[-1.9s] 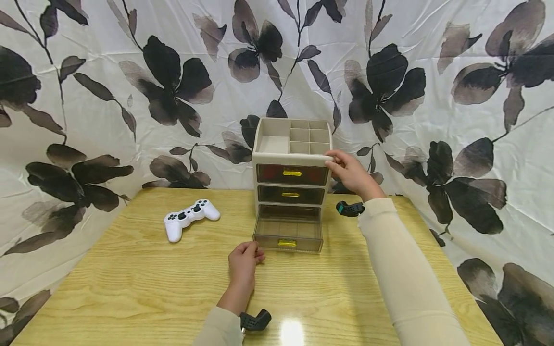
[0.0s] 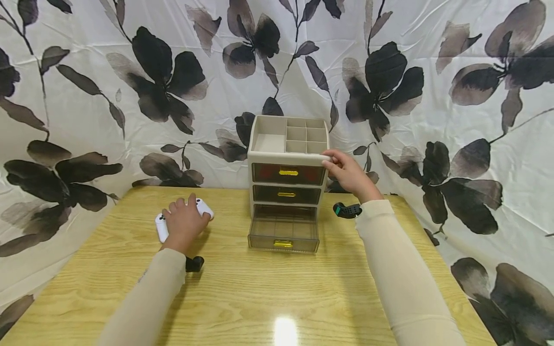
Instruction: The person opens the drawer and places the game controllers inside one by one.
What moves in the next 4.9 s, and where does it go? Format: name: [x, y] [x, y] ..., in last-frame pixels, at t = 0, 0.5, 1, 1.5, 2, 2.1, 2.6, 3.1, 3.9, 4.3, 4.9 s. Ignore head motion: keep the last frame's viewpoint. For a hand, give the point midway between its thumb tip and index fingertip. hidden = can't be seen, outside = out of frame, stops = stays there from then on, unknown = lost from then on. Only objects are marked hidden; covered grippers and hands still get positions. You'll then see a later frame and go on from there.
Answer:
white game controller: [182, 215] [183, 213] [184, 212] [185, 212] [187, 210] [187, 208] [195, 200] [209, 196] [226, 198] [235, 200] [255, 202]
left hand: [193, 203] [188, 206] [183, 212] [184, 214] [186, 213] [186, 212] [193, 205] [206, 200] [223, 199] [231, 200] [251, 201]

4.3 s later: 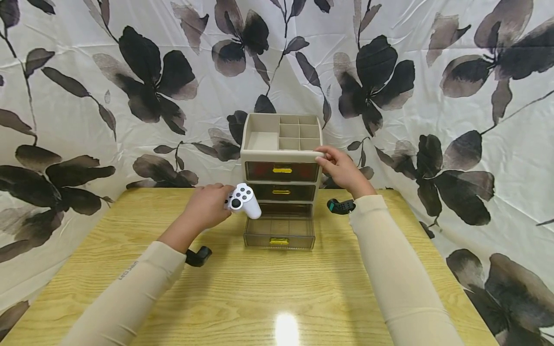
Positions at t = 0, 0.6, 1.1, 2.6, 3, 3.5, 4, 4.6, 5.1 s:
white game controller: [229, 200] [248, 201] [267, 204] [285, 219] [284, 222] [283, 222] stops
left hand: [225, 199] [245, 200] [262, 201] [280, 217] [280, 221] [280, 221] [279, 219] [276, 212] [269, 211]

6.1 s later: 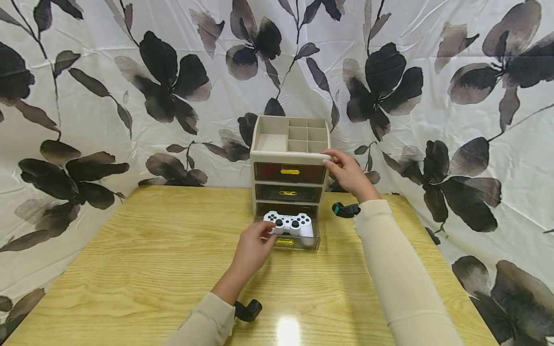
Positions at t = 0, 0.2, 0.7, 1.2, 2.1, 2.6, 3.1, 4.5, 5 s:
translucent drawer with yellow handle: [286, 235] [286, 235] [286, 235] [286, 235] [286, 234] [287, 231] [287, 223] [287, 211] [287, 210]
left hand: [268, 230] [268, 234] [270, 241] [270, 240] [271, 236] [272, 232] [272, 223] [274, 207] [273, 205]

